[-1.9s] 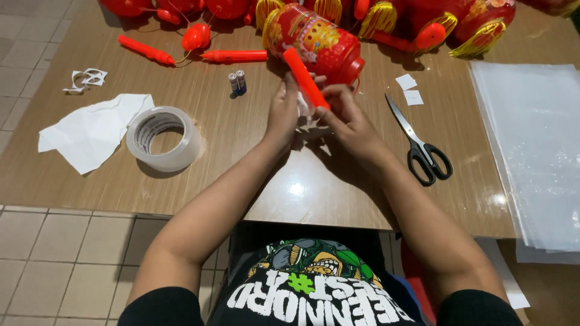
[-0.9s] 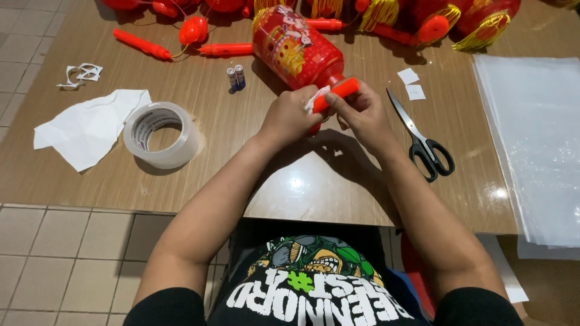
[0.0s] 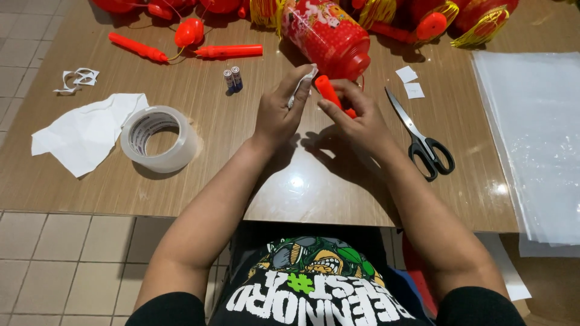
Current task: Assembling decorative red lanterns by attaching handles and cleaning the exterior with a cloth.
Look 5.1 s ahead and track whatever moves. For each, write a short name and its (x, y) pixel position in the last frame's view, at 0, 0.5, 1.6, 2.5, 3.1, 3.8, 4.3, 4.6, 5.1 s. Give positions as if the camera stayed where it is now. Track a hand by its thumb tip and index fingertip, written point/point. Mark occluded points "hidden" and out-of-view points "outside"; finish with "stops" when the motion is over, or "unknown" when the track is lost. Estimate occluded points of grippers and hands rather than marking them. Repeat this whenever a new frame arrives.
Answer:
red plastic lantern handle stick: (330, 95) (332, 97) (333, 106) (320, 80) (366, 78) (360, 83) (349, 86) (352, 87) (342, 100)
small crumpled white wiping cloth: (303, 84) (305, 93) (309, 95) (304, 98) (319, 99) (314, 93) (307, 94) (309, 94) (294, 94)
left hand: (308, 81)/(315, 67) (320, 93)/(318, 84) (329, 92)/(330, 93) (330, 97)/(318, 94) (328, 97)/(320, 93) (327, 89)/(328, 99) (328, 95)/(310, 99) (326, 93)/(310, 97) (314, 79)/(300, 103)
right hand: (322, 102)/(322, 86) (317, 102)/(311, 82) (319, 119)/(320, 109) (311, 121)/(309, 105) (324, 93)/(333, 80) (322, 90)/(329, 90) (333, 81)/(332, 80) (329, 84)/(328, 83) (323, 99)/(322, 88)

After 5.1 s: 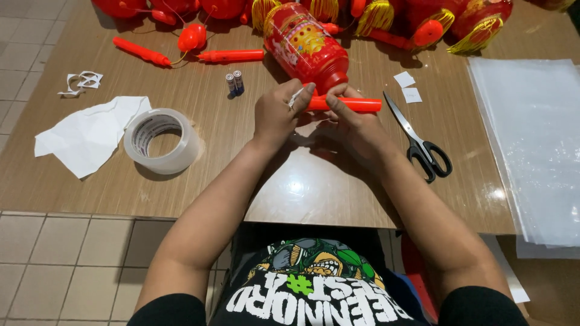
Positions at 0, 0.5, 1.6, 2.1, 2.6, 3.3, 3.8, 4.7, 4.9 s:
red plastic lantern handle stick: (341, 104) (336, 101) (333, 82) (318, 74) (305, 98) (307, 93) (307, 97) (317, 93) (312, 101)
small crumpled white wiping cloth: (295, 98) (289, 94) (317, 95) (308, 96) (288, 73) (298, 80) (284, 68) (301, 85) (284, 72)
left hand: (314, 83)/(300, 107) (309, 79)/(292, 109) (335, 109)/(325, 86) (324, 93)/(324, 93) (298, 75)/(301, 81) (307, 79)/(309, 86) (289, 66)/(299, 81) (321, 74)/(320, 82) (297, 62)/(304, 67)
right hand: (323, 102)/(321, 93) (321, 109)/(326, 93) (324, 104)/(322, 83) (313, 123)/(317, 97) (313, 126)/(315, 113) (307, 127)/(314, 114) (308, 127)/(329, 118) (307, 121)/(315, 114) (306, 126)/(314, 119)

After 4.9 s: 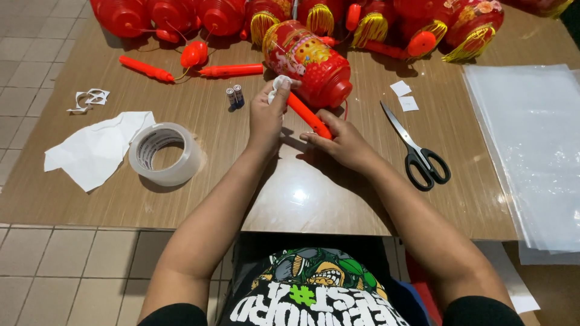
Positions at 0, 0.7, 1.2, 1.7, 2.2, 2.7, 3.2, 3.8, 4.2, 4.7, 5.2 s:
red plastic lantern handle stick: (306, 114) (303, 133) (249, 141) stops
small crumpled white wiping cloth: (281, 87) (253, 74) (277, 93) (296, 105) (331, 105) (326, 102) (325, 103) (327, 110) (305, 104) (321, 96) (319, 98)
left hand: (292, 77)/(299, 81) (252, 73)/(261, 77) (273, 81)/(278, 77) (302, 107)/(306, 89) (329, 118)/(326, 104) (325, 114)/(324, 109) (327, 115)/(326, 107) (338, 125)/(329, 106) (313, 97)/(310, 112) (310, 100)/(314, 98) (318, 109)/(322, 101)
right hand: (304, 137)/(312, 131) (306, 143)/(312, 135) (320, 124)/(334, 118) (325, 136)/(335, 115) (330, 101)/(328, 103) (342, 94)/(331, 106) (348, 90)/(336, 101) (340, 97)/(332, 108) (316, 116)/(320, 99) (317, 117)/(334, 89) (320, 118)/(338, 87)

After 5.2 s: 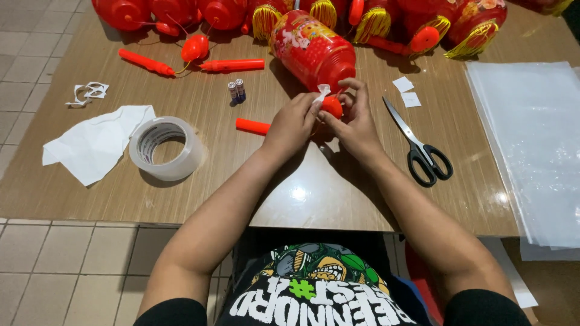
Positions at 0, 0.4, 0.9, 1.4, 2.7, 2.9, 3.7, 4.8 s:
red decorated lantern with yellow tassel: (314, 51) (314, 51) (314, 51) (314, 51) (319, 77) (332, 88) (327, 79) (337, 63)
small crumpled white wiping cloth: (322, 93) (321, 80) (318, 89) (349, 97) (339, 119) (351, 141) (341, 93) (283, 88)
left hand: (321, 103)/(324, 96) (313, 98)/(324, 85) (313, 106)/(320, 99) (344, 124)/(350, 96) (343, 128)/(345, 119) (352, 145)/(352, 142) (339, 117)/(345, 81) (312, 84)/(319, 70)
right hand: (323, 113)/(342, 81) (322, 110)/(344, 77) (319, 111)/(338, 79) (342, 94)/(349, 85) (366, 76)/(365, 88) (362, 77)/(372, 76) (358, 80)/(343, 77) (355, 81)/(343, 65)

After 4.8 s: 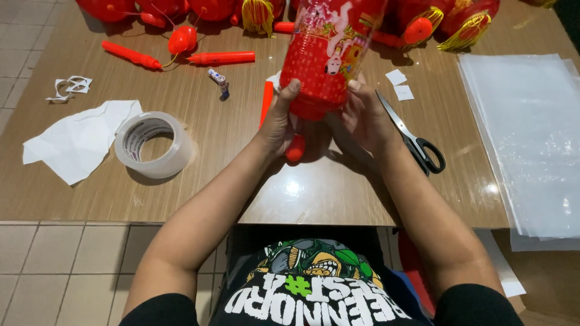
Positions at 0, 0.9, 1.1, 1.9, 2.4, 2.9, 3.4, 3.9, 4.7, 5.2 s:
red decorated lantern with yellow tassel: (330, 54) (346, 59) (346, 64) (352, 60) (350, 62) (342, 51) (350, 59) (330, 50) (351, 64) (325, 49)
small crumpled white wiping cloth: (275, 81) (281, 70) (280, 76) (297, 79) (286, 74) (282, 74) (284, 70) (274, 75) (288, 129) (270, 71)
left hand: (305, 77)/(312, 63) (316, 82)/(295, 59) (292, 68)/(315, 69) (333, 110)/(291, 59) (310, 84)/(312, 70) (335, 104)/(285, 61) (317, 83)/(298, 63) (320, 78)/(290, 66) (285, 70)/(321, 69) (313, 81)/(292, 69)
right hand: (349, 74)/(337, 58) (332, 89)/(342, 66) (339, 95)/(345, 58) (347, 81)/(337, 66) (363, 77)/(340, 54) (346, 71)/(348, 57) (343, 91)/(340, 63) (342, 75)/(344, 54) (353, 92)/(346, 62) (363, 66)/(330, 59)

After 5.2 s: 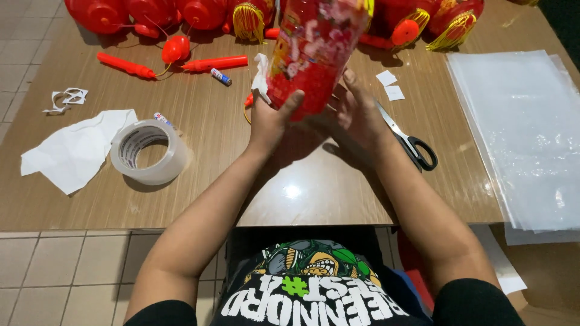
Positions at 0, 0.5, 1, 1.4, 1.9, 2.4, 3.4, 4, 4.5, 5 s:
red decorated lantern with yellow tassel: (313, 54) (341, 64) (324, 75) (325, 75) (305, 107) (307, 86) (317, 86) (314, 95) (319, 89) (316, 95)
small crumpled white wiping cloth: (261, 77) (282, 80) (277, 83) (304, 94) (298, 85) (339, 114) (344, 111) (305, 80) (327, 100) (286, 65)
left hand: (303, 85)/(282, 75) (312, 101)/(284, 60) (308, 98)/(304, 80) (332, 127)/(294, 66) (313, 101)/(307, 61) (337, 129)/(347, 106) (335, 129)/(350, 103) (306, 101)/(314, 69) (326, 122)/(340, 91) (289, 90)/(287, 52)
right hand: (350, 70)/(319, 64) (362, 80)/(322, 62) (369, 68)/(318, 65) (365, 64)/(316, 60) (327, 84)/(301, 95) (325, 84)/(300, 92) (352, 66)/(314, 79) (344, 77)/(316, 85) (354, 75)/(319, 79) (366, 70)/(322, 71)

